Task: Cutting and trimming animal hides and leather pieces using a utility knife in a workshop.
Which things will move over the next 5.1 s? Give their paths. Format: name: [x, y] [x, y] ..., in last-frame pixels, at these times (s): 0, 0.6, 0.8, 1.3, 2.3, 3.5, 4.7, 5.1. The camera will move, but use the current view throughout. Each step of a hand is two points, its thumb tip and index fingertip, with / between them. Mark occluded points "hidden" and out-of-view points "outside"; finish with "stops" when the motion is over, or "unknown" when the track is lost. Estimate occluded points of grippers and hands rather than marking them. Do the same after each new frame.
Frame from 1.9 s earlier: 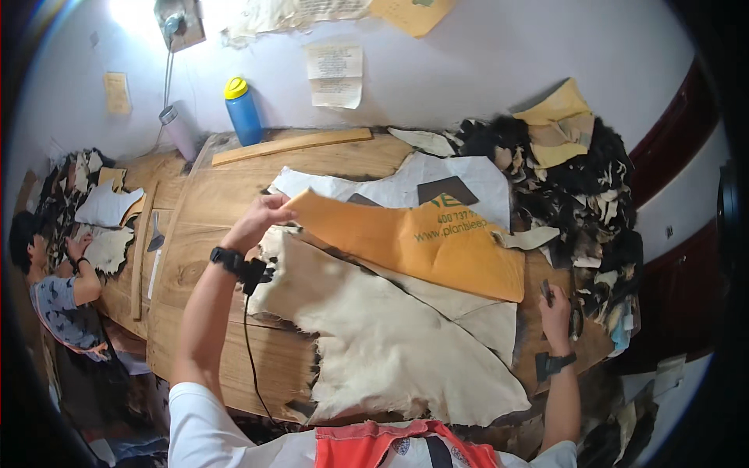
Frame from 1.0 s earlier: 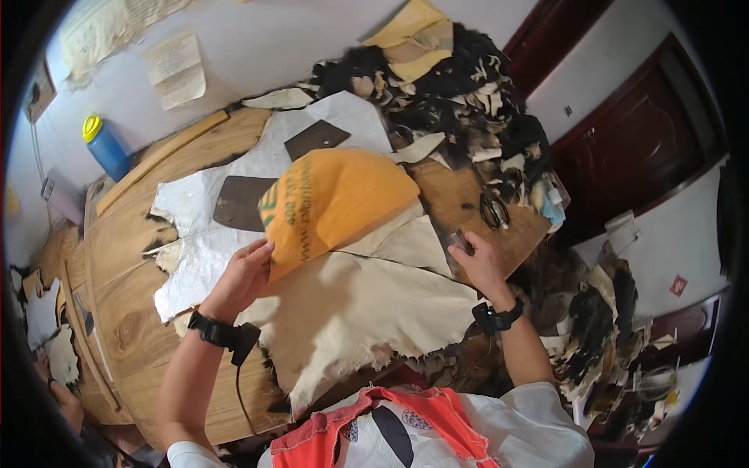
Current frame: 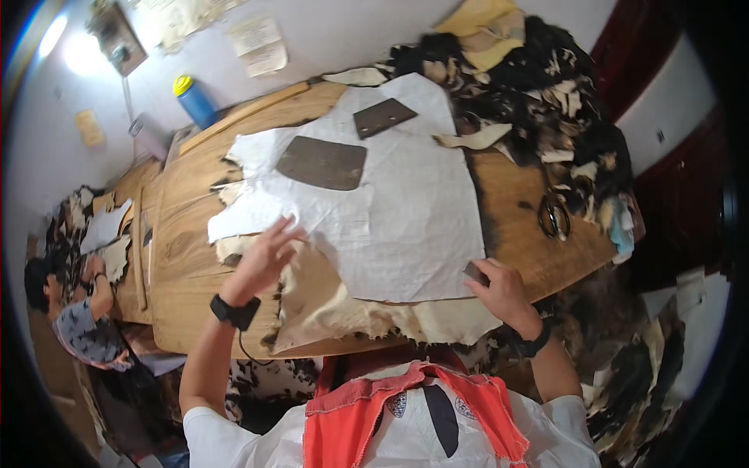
white and orange pattern sheet: [374, 205] [336, 180] [333, 183] [341, 182] [362, 151] [349, 156] stops
flared metal leather knife: [477, 275] [310, 226] [308, 237] [300, 241] [315, 254] [334, 226] [337, 223] [311, 216]
large cream hide piece: [351, 318] [351, 318] [351, 318] [351, 318] [351, 318] [351, 318] [351, 318] [312, 248]
left hand: [287, 254]/[297, 236] [240, 233]/[243, 226] [231, 214]/[234, 204] [249, 199]/[247, 199] [245, 134]/[259, 133] [269, 191]/[267, 193] [275, 191]/[276, 190] [249, 193]/[248, 194]
right hand: [465, 285]/[468, 269] [313, 241]/[316, 224] [312, 253]/[309, 227] [304, 255]/[298, 226] [312, 265]/[309, 249] [340, 234]/[328, 209] [340, 232]/[330, 210] [314, 226]/[313, 213]

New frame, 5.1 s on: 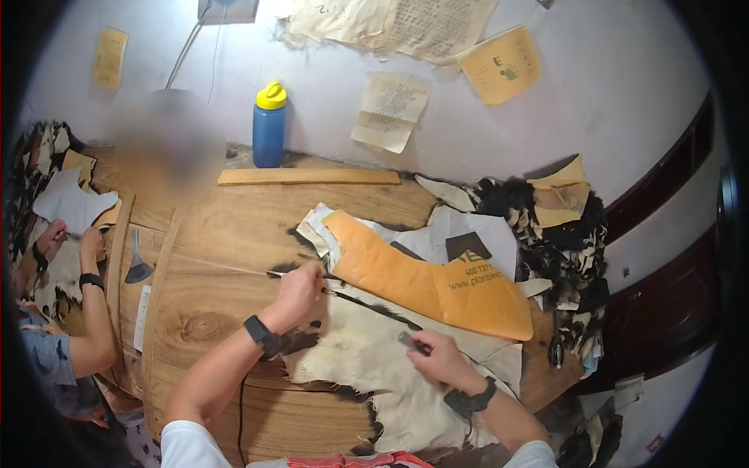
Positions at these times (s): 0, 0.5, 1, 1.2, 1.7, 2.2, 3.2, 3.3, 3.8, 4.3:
flared metal leather knife: [414, 343] [358, 280] [350, 279] [351, 282] [358, 270] [462, 293] [472, 314] stops
large cream hide piece: [386, 363] [390, 365] [390, 365] [390, 365] [390, 365] [390, 365] [400, 386] [404, 387] [401, 384] [406, 377]
left hand: [324, 286]/[320, 285] [338, 341]/[340, 311] [341, 343]/[338, 311] [339, 341]/[337, 310] [330, 326]/[329, 305] [272, 243]/[275, 233] [329, 334]/[340, 297] [328, 332]/[336, 294] [326, 328]/[333, 291] [326, 326]/[329, 287]
right hand: [412, 351]/[409, 336] [346, 280]/[334, 285] [337, 290]/[326, 285] [334, 291]/[325, 285] [352, 289]/[342, 287] [462, 300]/[466, 286] [367, 322]/[378, 300] [346, 312]/[357, 292] [443, 369]/[448, 367] [495, 386]/[500, 395]

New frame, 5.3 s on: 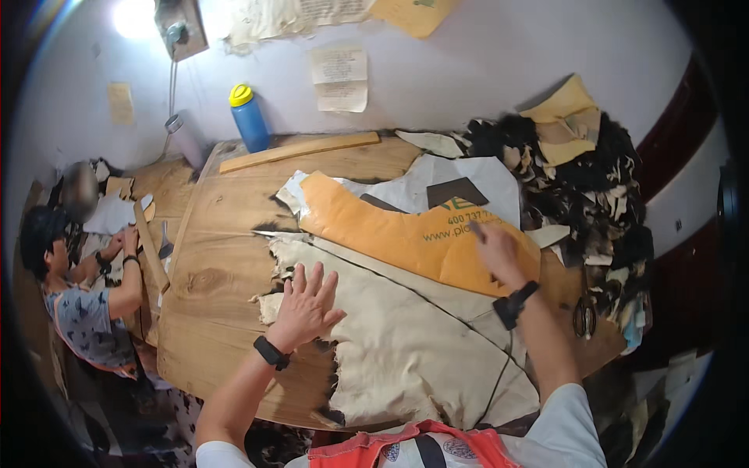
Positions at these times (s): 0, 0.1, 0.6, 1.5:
white and orange pattern sheet: [421, 232] [421, 232] [427, 236] [403, 249]
flared metal leather knife: [479, 232] [497, 231] [508, 234] [455, 300]
left hand: [340, 315]/[332, 275] [344, 313]/[333, 274] [333, 295]/[321, 266] [296, 249]/[297, 249]
right hand: [471, 241]/[471, 231] [494, 243]/[497, 224] [505, 250]/[511, 239] [462, 303]/[454, 285]

